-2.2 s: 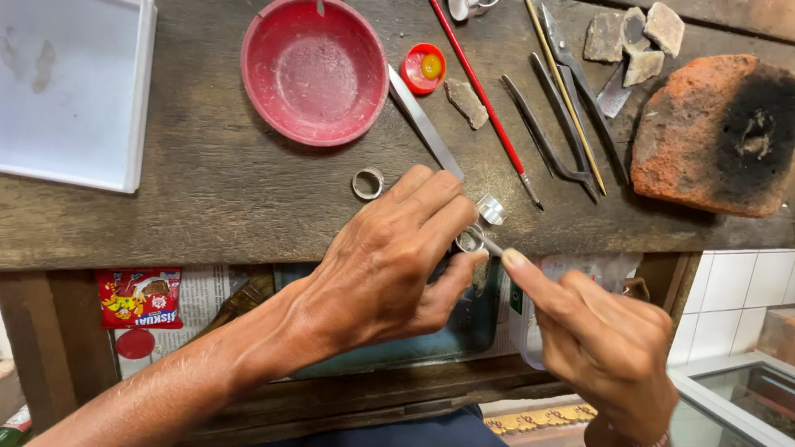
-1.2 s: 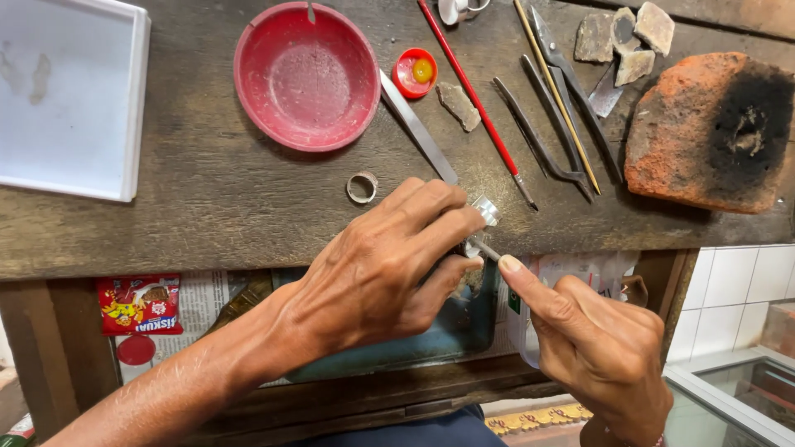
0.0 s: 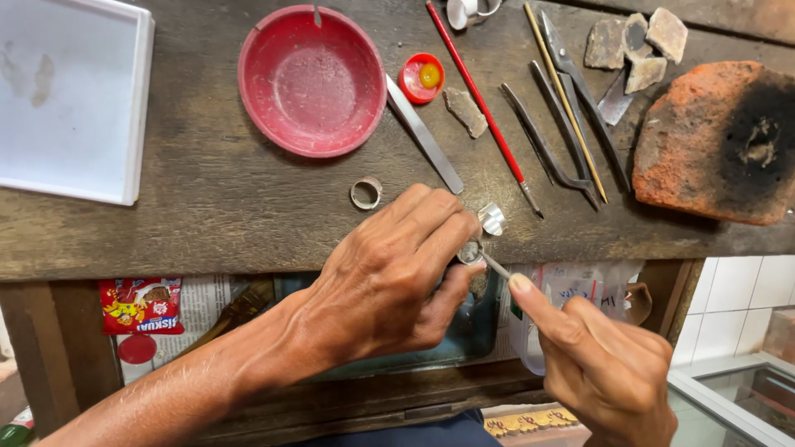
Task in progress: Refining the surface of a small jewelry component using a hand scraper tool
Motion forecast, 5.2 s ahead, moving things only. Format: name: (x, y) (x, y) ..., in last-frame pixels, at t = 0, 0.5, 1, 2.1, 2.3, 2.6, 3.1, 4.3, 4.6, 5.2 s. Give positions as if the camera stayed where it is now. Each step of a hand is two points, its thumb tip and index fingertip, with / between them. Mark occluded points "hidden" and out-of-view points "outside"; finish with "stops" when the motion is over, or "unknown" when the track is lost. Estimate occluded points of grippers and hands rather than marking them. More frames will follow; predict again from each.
thin metal hand scraper: (498, 268) (496, 268) (488, 255) (495, 263) (495, 269) (495, 266) (497, 270) (499, 270) (499, 268) (493, 263)
right hand: (549, 304)/(523, 286) (553, 307)/(520, 288) (542, 288)/(513, 271) (552, 291)/(517, 277) (547, 308)/(521, 288) (553, 306)/(522, 285) (555, 303)/(525, 286) (554, 306)/(525, 283) (557, 306)/(527, 284) (553, 299)/(519, 278)

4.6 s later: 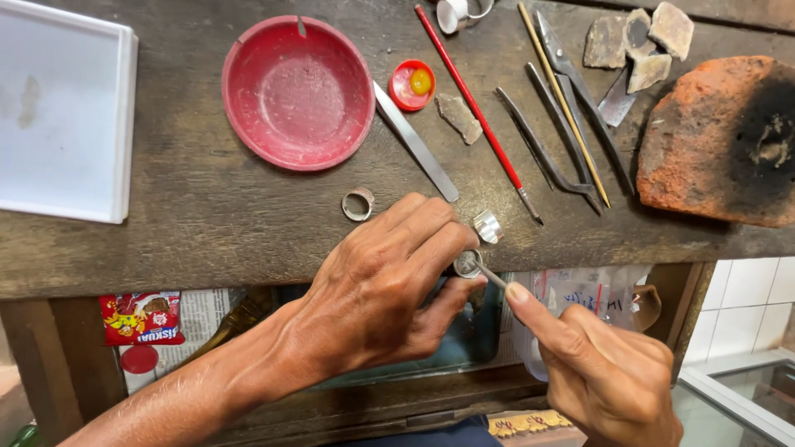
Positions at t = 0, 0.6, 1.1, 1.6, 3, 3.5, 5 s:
silver ring band: (467, 263) (466, 264) (465, 263) (463, 266) (464, 266) (465, 265) (478, 277)
thin metal hand scraper: (494, 278) (488, 272) (488, 273) (486, 277) (488, 268) (492, 276) (515, 249)
left hand: (483, 274)/(466, 255) (484, 275)/(464, 255) (482, 272)/(463, 255) (475, 276)/(458, 260) (482, 274)/(458, 261) (478, 276)/(460, 258) (493, 301)/(488, 265)
right hand: (555, 316)/(523, 295) (550, 310)/(514, 289) (542, 302)/(513, 283) (545, 316)/(513, 294) (541, 299)/(510, 282) (554, 318)/(519, 294) (537, 278)/(538, 251)

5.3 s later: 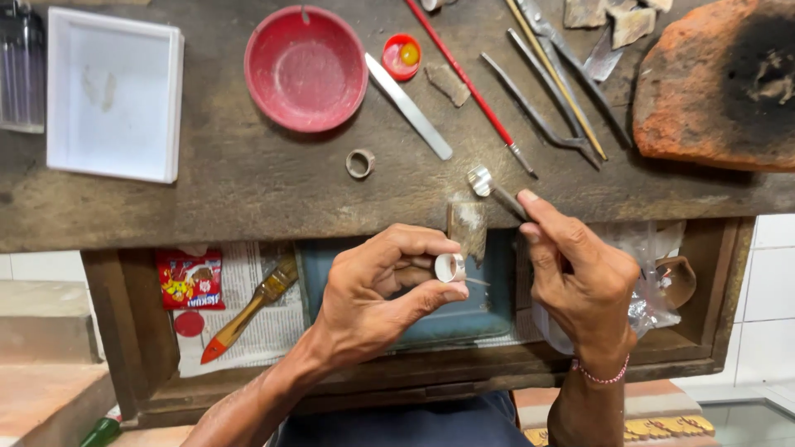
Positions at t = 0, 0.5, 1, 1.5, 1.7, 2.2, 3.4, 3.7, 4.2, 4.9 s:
silver ring band: (450, 267) (462, 295) (463, 305) (458, 312) (454, 309) (472, 307) (470, 309) (469, 309) (465, 313) (459, 305)
thin metal hand scraper: (509, 202) (518, 292) (490, 284) (501, 292) (494, 304) (499, 274) (487, 274) (485, 274) (485, 280) (501, 303)
left hand: (460, 295)/(453, 253) (465, 326)/(455, 279) (455, 330)/(465, 289) (466, 340)/(462, 300) (469, 342)/(449, 300) (466, 330)/(475, 311) (470, 326)/(469, 315) (471, 329)/(469, 317) (465, 338)/(463, 319) (448, 307)/(464, 283)
right hand: (531, 226)/(528, 201) (518, 305)/(508, 278) (484, 301)/(484, 283) (487, 302)/(486, 293) (482, 317)/(480, 299) (492, 289)/(486, 278) (482, 289)/(475, 280) (481, 291)/(473, 280) (480, 297)/(469, 290) (483, 315)/(483, 307)

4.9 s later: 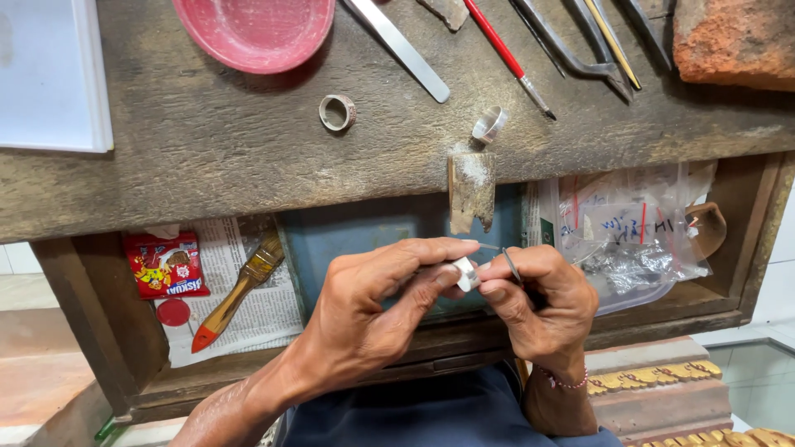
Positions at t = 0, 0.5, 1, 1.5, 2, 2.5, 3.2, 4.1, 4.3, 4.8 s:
silver ring band: (466, 274) (465, 269) (461, 270) (459, 269) (446, 228) (458, 178) (450, 172) (448, 180) stops
thin metal hand scraper: (513, 268) (514, 267) (506, 268) (504, 269) (490, 222) (483, 201) (479, 208) (481, 205) (479, 202) (477, 197)
left hand: (453, 279)/(470, 249) (465, 303)/(464, 249) (456, 297)/(463, 254) (463, 299)/(463, 253) (454, 251)/(448, 213) (458, 195)/(461, 162) (456, 188)/(449, 165) (443, 187)/(451, 157) (439, 185)/(450, 157) (436, 190)/(447, 173)
right hand: (493, 283)/(493, 274) (492, 281)/(494, 276) (486, 282)/(488, 272) (484, 281)/(484, 271) (505, 259)/(511, 226) (509, 241)/(506, 222) (524, 238)/(503, 221) (536, 221)/(503, 212) (537, 221)/(502, 208) (540, 210)/(501, 202)

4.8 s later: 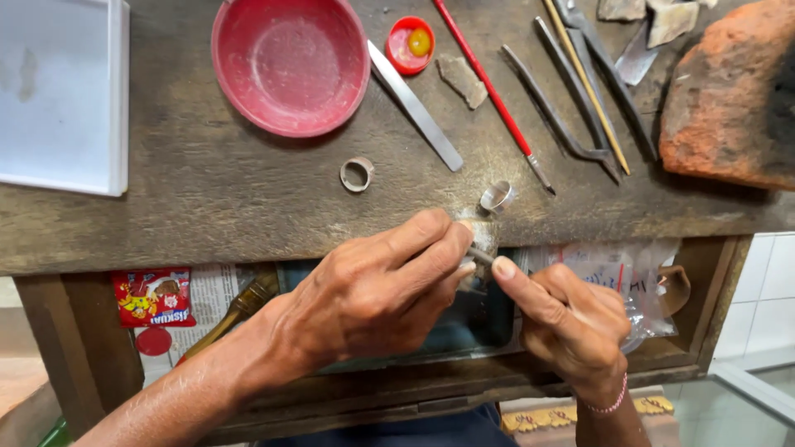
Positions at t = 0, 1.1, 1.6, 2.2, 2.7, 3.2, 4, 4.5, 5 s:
left hand: (456, 268)/(465, 248) (449, 264)/(459, 258) (450, 267)/(476, 244) (464, 259)/(476, 234) (471, 265)/(474, 239) (485, 272)/(464, 257) (483, 271)/(460, 262) (482, 274)/(465, 259) (478, 276)/(468, 254)
right hand: (538, 275)/(504, 266) (546, 271)/(502, 260) (530, 279)/(503, 268) (529, 292)/(517, 276) (523, 298)/(503, 278) (527, 284)/(502, 267) (534, 282)/(504, 266) (536, 286)/(509, 270) (537, 287)/(513, 270)

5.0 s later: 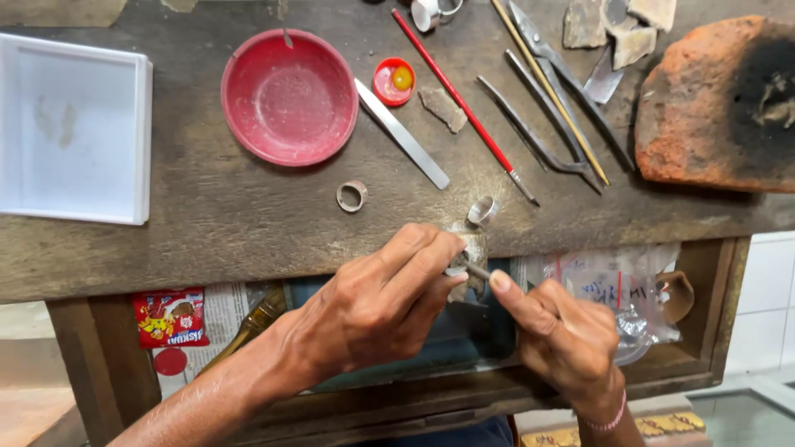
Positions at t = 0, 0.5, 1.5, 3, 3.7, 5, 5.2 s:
left hand: (459, 282)/(451, 263) (461, 283)/(444, 272) (460, 276)/(442, 272) (456, 274)/(446, 263) (458, 278)/(451, 251) (453, 278)/(440, 279) (456, 279)/(440, 278)
right hand: (526, 294)/(501, 278) (526, 302)/(500, 285) (516, 292)/(492, 275) (506, 305)/(488, 280) (514, 321)/(495, 294) (516, 302)/(497, 281) (520, 308)/(500, 288)

